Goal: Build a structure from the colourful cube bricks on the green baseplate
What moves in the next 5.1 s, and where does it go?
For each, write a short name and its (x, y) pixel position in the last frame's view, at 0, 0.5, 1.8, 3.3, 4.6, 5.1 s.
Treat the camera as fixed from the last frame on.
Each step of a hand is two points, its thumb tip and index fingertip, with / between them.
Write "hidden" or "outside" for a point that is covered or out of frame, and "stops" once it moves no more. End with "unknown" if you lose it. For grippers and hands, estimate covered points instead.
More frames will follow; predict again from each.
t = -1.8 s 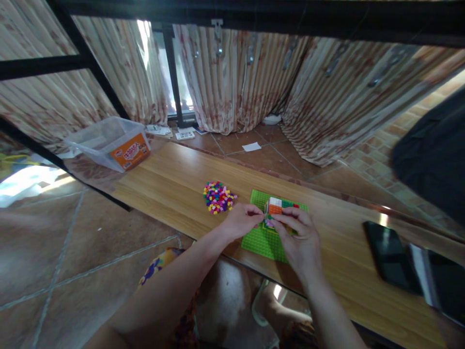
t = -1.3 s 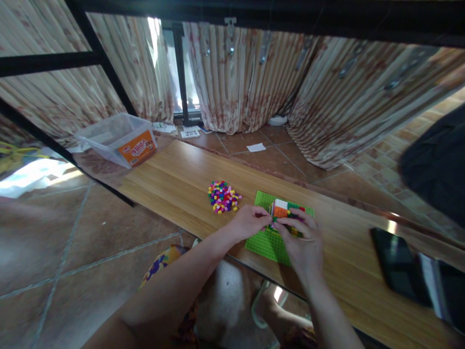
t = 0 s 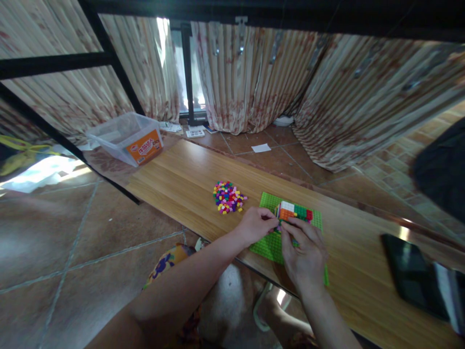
left hand: (279, 223)/(279, 228) (277, 223)/(278, 228) (213, 203)/(219, 203) (283, 223)/(294, 210) (283, 222)/(279, 215) (285, 221)/(279, 215)
right hand: (284, 230)/(281, 226) (284, 230)/(280, 227) (303, 221)/(299, 217) (291, 226)/(285, 221) (287, 225)/(287, 226) (288, 226)/(289, 226)

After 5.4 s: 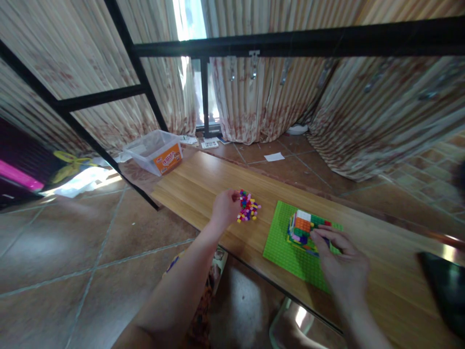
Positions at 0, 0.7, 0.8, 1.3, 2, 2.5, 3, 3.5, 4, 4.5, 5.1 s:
small green brick: hidden hidden (251, 201) (303, 232) (303, 233) (300, 231) (299, 230) (305, 233) stops
left hand: (241, 202)/(244, 201) (234, 204)/(237, 205) (248, 206)/(251, 208) (303, 236)/(308, 235) (301, 237)/(306, 235) (299, 235)/(306, 233) (297, 235)/(306, 232) (246, 200)/(253, 195) (224, 202)/(229, 198) (234, 201)/(239, 201) (302, 240)/(298, 230)
right hand: (313, 232)/(314, 233) (316, 231)/(315, 231) (320, 230)/(318, 230) (325, 230)/(322, 230) (322, 232)/(318, 231) (311, 233)/(312, 225) (308, 232)/(310, 224) (333, 230)/(332, 227) (326, 229)/(326, 226) (327, 228)/(326, 225) (298, 235)/(295, 236)

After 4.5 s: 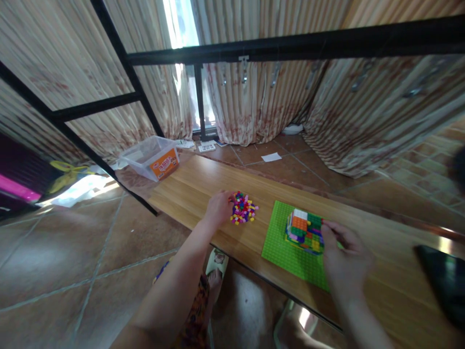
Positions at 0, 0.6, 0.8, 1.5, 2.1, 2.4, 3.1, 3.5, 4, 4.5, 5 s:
small green brick: hidden (292, 232) (295, 231) (281, 220) (266, 208) (274, 216) (286, 222) (291, 227) (293, 231) hidden hidden
small pink brick: hidden (294, 234) (317, 231) (287, 242) hidden hidden hidden hidden hidden hidden (268, 216)
left hand: (231, 204)/(236, 204) (299, 240)/(294, 230) (296, 235)/(294, 228) (278, 222)/(284, 221) (266, 211)/(271, 207) (275, 221)/(278, 212) (284, 223)/(288, 221) (291, 227)/(296, 227) (292, 228)/(295, 228) (281, 222)/(286, 221) (226, 194)/(231, 192)
right hand: (324, 227)/(323, 223) (295, 235)/(292, 236) (324, 234)/(319, 233) (290, 244)/(285, 245) (266, 234)/(261, 236) (289, 227)/(282, 222) (313, 237)/(311, 235) (306, 236)/(305, 235) (307, 238)/(305, 239) (307, 239)/(306, 239) (321, 234)/(320, 234)

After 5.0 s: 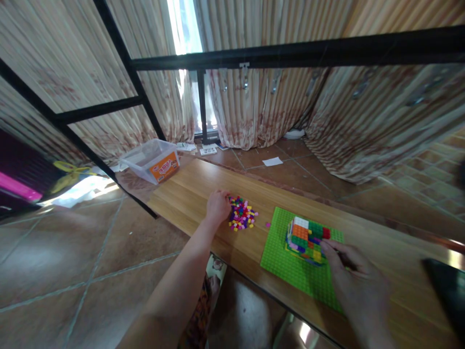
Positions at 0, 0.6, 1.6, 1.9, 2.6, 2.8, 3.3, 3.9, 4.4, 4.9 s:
small green brick: hidden hidden (239, 203) (262, 210) (290, 239) stops
left hand: (226, 199)/(231, 196) (234, 206)/(238, 205) (236, 207)/(241, 206) (260, 212)/(264, 203) (286, 241)/(300, 234) (287, 243)/(301, 231) (292, 244)/(302, 226) (288, 242)/(302, 222) (288, 241)/(299, 220) (286, 239)/(298, 222)
right hand: (323, 244)/(322, 244) (317, 244)/(316, 243) (323, 243)/(318, 243) (320, 239)/(314, 237) (327, 239)/(317, 234) (325, 239)/(314, 234) (319, 239)/(309, 234) (300, 239)/(302, 227) (302, 241)/(299, 231) (300, 237)/(301, 231)

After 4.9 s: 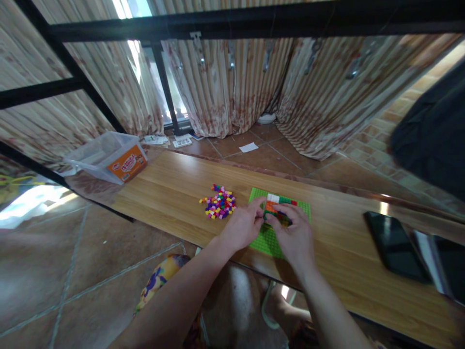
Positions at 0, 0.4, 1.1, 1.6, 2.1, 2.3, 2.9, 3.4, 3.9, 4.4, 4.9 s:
small green brick: hidden hidden hidden (239, 203) (265, 216) (268, 216) (259, 210) (265, 220) (267, 218) stops
left hand: (259, 218)/(268, 200) (258, 219)/(266, 200) (221, 209)/(224, 211) (239, 205)/(240, 207) (266, 221)/(267, 221) (268, 221)/(269, 218) (259, 212)/(262, 209) (265, 223)/(268, 215) (261, 221)/(267, 216) (261, 216)/(267, 217) (262, 216)/(268, 217)
right hand: (270, 214)/(271, 208) (268, 214)/(271, 209) (282, 211)/(279, 210) (279, 213)/(274, 209) (269, 219)/(261, 216) (273, 219)/(266, 217) (287, 220)/(281, 216) (290, 220)/(283, 214) (275, 221)/(270, 218) stops

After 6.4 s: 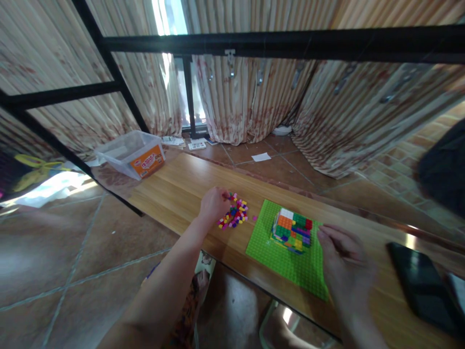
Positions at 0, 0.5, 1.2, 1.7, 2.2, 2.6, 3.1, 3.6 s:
small green brick: hidden hidden (268, 204) (293, 230) (274, 221) (279, 229) (284, 234) (284, 233)
left hand: (227, 199)/(229, 199) (230, 196)/(234, 197) (267, 206)/(268, 205) (297, 234)/(292, 226) (275, 222)/(276, 221) (279, 228)/(280, 227) (284, 231)/(279, 227) (284, 232)/(280, 226)
right hand: (322, 233)/(320, 231) (317, 233)/(315, 231) (304, 231)/(300, 226) (295, 236)/(291, 230) (295, 238)/(290, 236) (287, 238)/(285, 236) stops

